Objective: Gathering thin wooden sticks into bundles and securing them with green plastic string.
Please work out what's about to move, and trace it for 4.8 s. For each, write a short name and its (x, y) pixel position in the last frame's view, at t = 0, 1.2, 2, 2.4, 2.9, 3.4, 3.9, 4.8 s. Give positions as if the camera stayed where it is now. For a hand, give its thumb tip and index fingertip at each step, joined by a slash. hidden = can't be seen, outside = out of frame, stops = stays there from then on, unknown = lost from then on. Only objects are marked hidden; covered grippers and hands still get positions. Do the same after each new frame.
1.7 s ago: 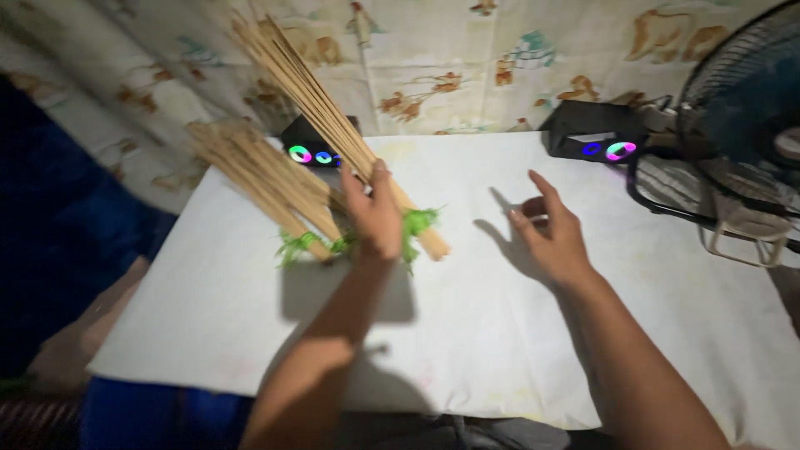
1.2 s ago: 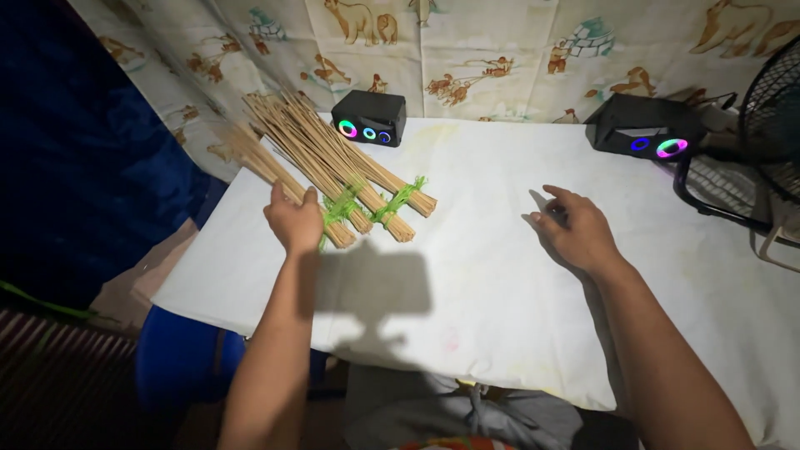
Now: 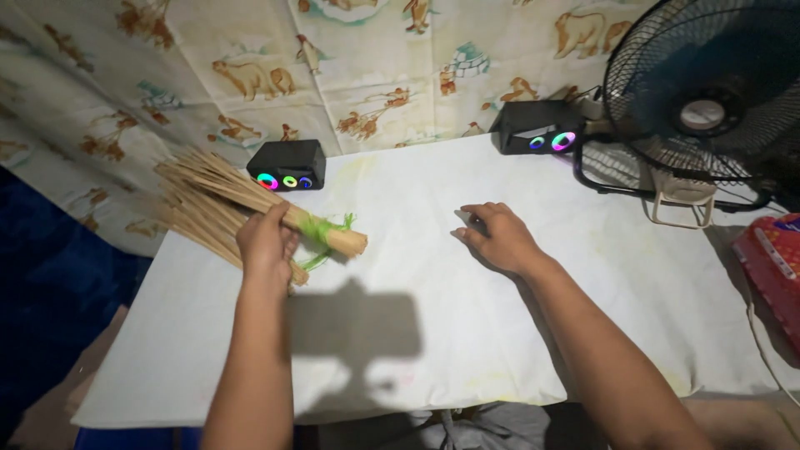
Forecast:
bundle of thin wooden sticks: (260, 200) (406, 127) (383, 103) (391, 113) (405, 126) (381, 146) (357, 168) (348, 160)
green plastic string: (315, 230) hidden (435, 213) (440, 231) (445, 252) (449, 252) (435, 256) (445, 250)
left hand: (288, 204)/(282, 215) (422, 208)/(404, 184) (425, 202)/(407, 182) (428, 215)/(410, 199) (451, 222)/(430, 209) (438, 212)/(424, 214) (426, 215)/(425, 213) (439, 223)/(432, 212)
right hand: (460, 230)/(463, 210) (435, 284)/(435, 263) (438, 236)/(436, 216) (448, 245)/(445, 223) (437, 267)/(447, 209) (440, 270)/(442, 210) (449, 248)/(443, 232) (470, 232)/(469, 233)

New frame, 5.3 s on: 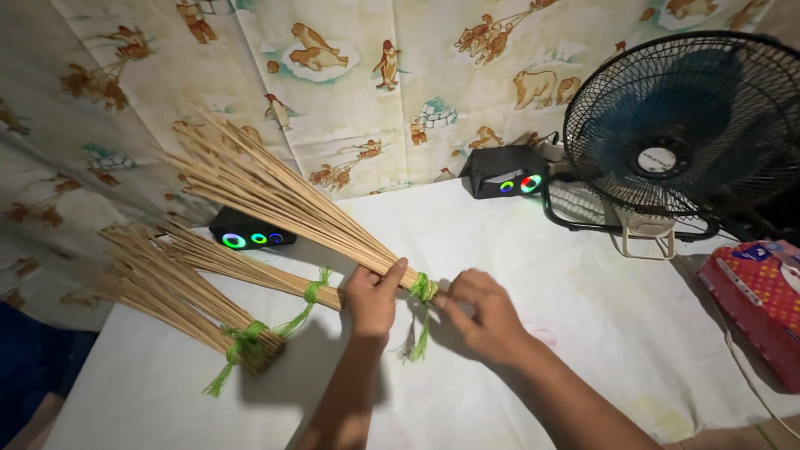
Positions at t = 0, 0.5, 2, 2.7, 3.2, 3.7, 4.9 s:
bundle of thin wooden sticks: (312, 219) (355, 223) (323, 235) (324, 222) (330, 225) (243, 245) (442, 305)
green plastic string: (422, 295) (442, 296) (433, 299) (449, 301) (455, 306) (443, 301) (535, 244)
left hand: (400, 267)/(384, 264) (416, 273)/(413, 264) (391, 273)/(391, 257) (430, 277)/(425, 266) (422, 272)/(415, 268) (344, 259)/(352, 262) (461, 308)/(420, 285)
right hand: (438, 301)/(445, 306) (452, 288)/(447, 278) (444, 289)/(437, 294) (434, 300)/(425, 289) (434, 313)/(430, 273) (467, 300)/(457, 289) (442, 280)/(441, 260)

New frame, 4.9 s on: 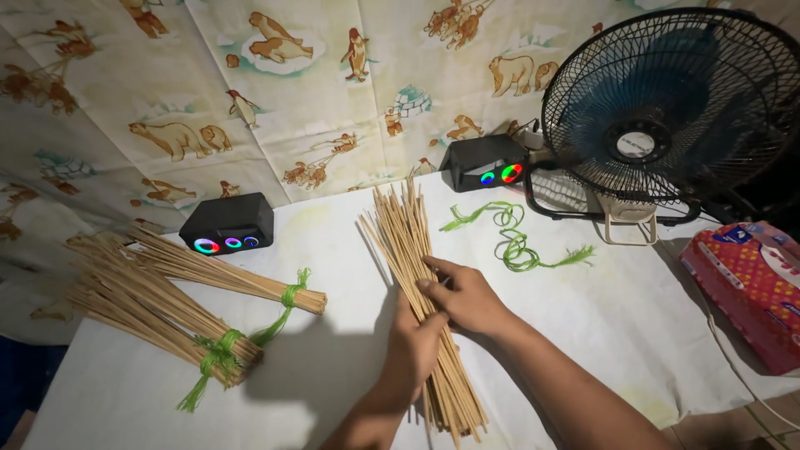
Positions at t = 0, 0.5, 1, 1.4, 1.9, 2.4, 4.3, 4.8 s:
left hand: (441, 309)/(399, 286) (426, 297)/(403, 261) (421, 295)/(408, 271) (413, 290)/(403, 274) (419, 293)/(406, 282) (418, 299)/(411, 271) unknown
right hand: (421, 281)/(421, 258) (431, 282)/(428, 251) (431, 293)/(424, 273) (436, 287)/(427, 264) (427, 280)/(426, 265) (434, 282)/(428, 258) (401, 300)/(417, 266) (392, 332)/(393, 291)

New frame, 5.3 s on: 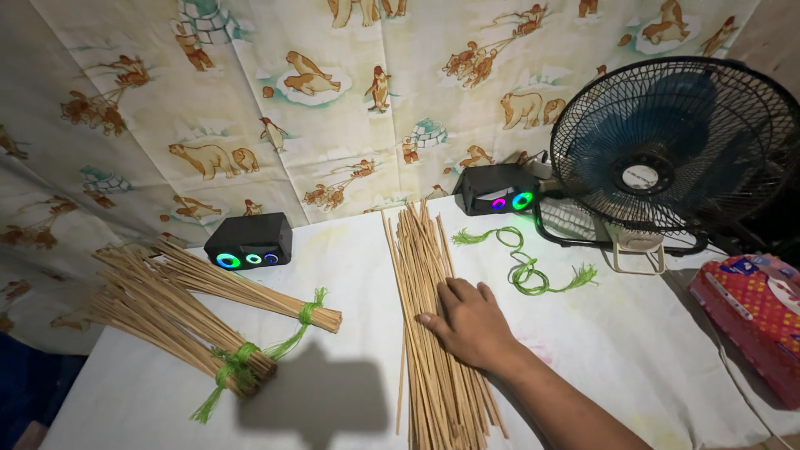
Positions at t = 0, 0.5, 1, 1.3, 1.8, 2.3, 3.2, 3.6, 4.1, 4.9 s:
bundle of thin wooden sticks: (435, 325) (439, 325) (435, 331) (433, 335) (425, 340) (431, 326) stops
bundle of thin wooden sticks: (250, 292) (250, 292) (250, 292) (250, 292) (241, 292) (274, 291) (285, 264) (266, 273) (262, 275) (307, 258)
green plastic string: (308, 314) (308, 314) (308, 314) (308, 314) (319, 299) (346, 315) (404, 341) (413, 333) (414, 329) (412, 349)
left hand: (435, 443)/(435, 413) (442, 331)/(432, 294) (435, 322)/(423, 282) (432, 314)/(422, 287) (315, 285)/(252, 283) (330, 306)/(320, 288) (381, 305)/(377, 291) (389, 312)/(384, 298) (389, 310)/(385, 297) (389, 308)/(382, 306)
right hand: (420, 314)/(440, 291) (439, 309)/(441, 289) (434, 309)/(429, 280) (438, 311)/(433, 289) (438, 301)/(438, 279) (439, 298)/(442, 277) (419, 333)/(414, 327) (430, 322)/(424, 313) (430, 324)/(425, 316) (429, 332)/(420, 322)

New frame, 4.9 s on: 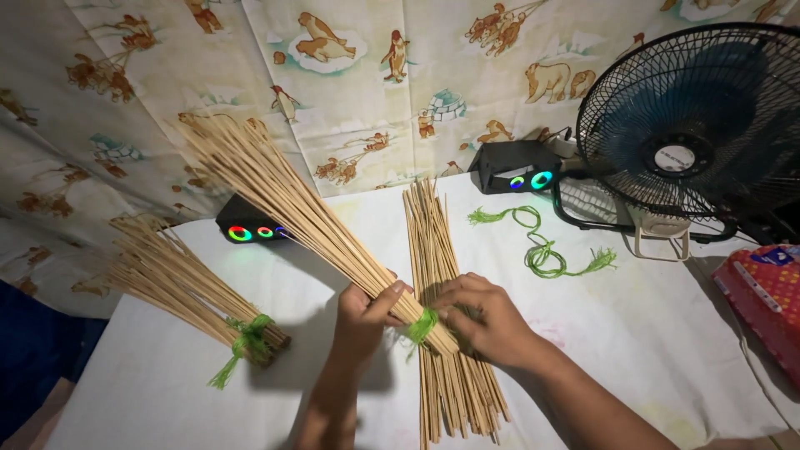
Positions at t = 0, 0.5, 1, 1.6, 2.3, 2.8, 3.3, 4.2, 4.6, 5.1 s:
bundle of thin wooden sticks: (319, 233) (353, 255) (340, 254) (309, 247) (300, 239) (272, 271) (290, 240) (280, 247) (244, 250) (347, 255)
green plastic string: (422, 326) (426, 329) (438, 325) (450, 335) (446, 317) (426, 305) (435, 320) (442, 319) (459, 334) (543, 246)
left hand: (399, 286)/(392, 283) (405, 286)/(414, 301) (387, 285)/(393, 277) (412, 296)/(417, 276) (400, 280)/(415, 277) (351, 265)/(347, 258) (399, 280)/(393, 266) (393, 277)/(395, 263) (333, 265)/(335, 266) (396, 281)/(404, 284)
right hand: (439, 311)/(431, 300) (441, 315)/(437, 318) (486, 276)/(467, 292) (443, 310)/(416, 303) (445, 294)/(445, 302) (447, 334)/(455, 351) (429, 315)/(423, 288) (422, 328)/(417, 291) (443, 337)/(436, 340) (541, 249)/(557, 210)

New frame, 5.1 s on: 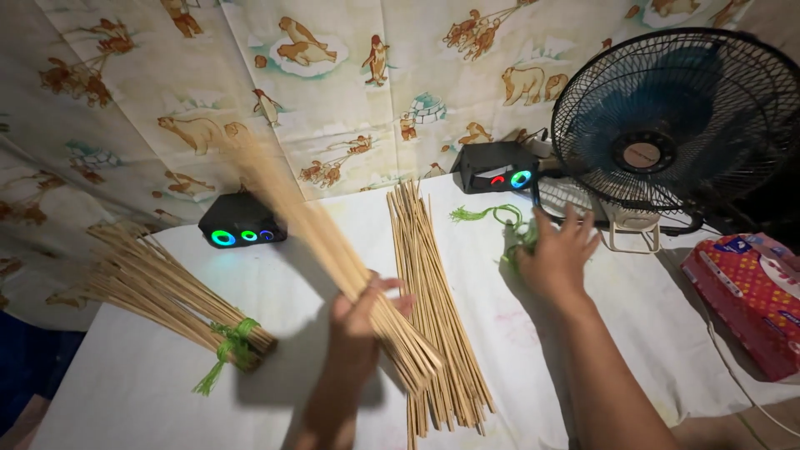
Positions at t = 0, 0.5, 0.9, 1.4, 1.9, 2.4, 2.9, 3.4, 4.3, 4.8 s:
bundle of thin wooden sticks: (331, 256) (374, 280) (356, 263) (380, 272) (365, 281) (398, 307) (404, 308) stops
left hand: (380, 281)/(389, 284) (396, 325)/(373, 337) (375, 299)/(345, 261) (401, 297)/(369, 261) (370, 316)/(350, 276) (407, 320)/(378, 281) (411, 312)/(405, 297) (396, 302)/(395, 284) (411, 300)/(386, 277) (407, 295)/(380, 280)
right hand: (521, 247)/(535, 208) (442, 285)/(435, 263) (427, 299)/(427, 269) (428, 297)/(428, 269) (427, 297)/(428, 269) (429, 297)/(424, 264) (430, 292)/(429, 271) (430, 290)/(428, 266) (426, 293)/(424, 266) (421, 293)/(422, 268)

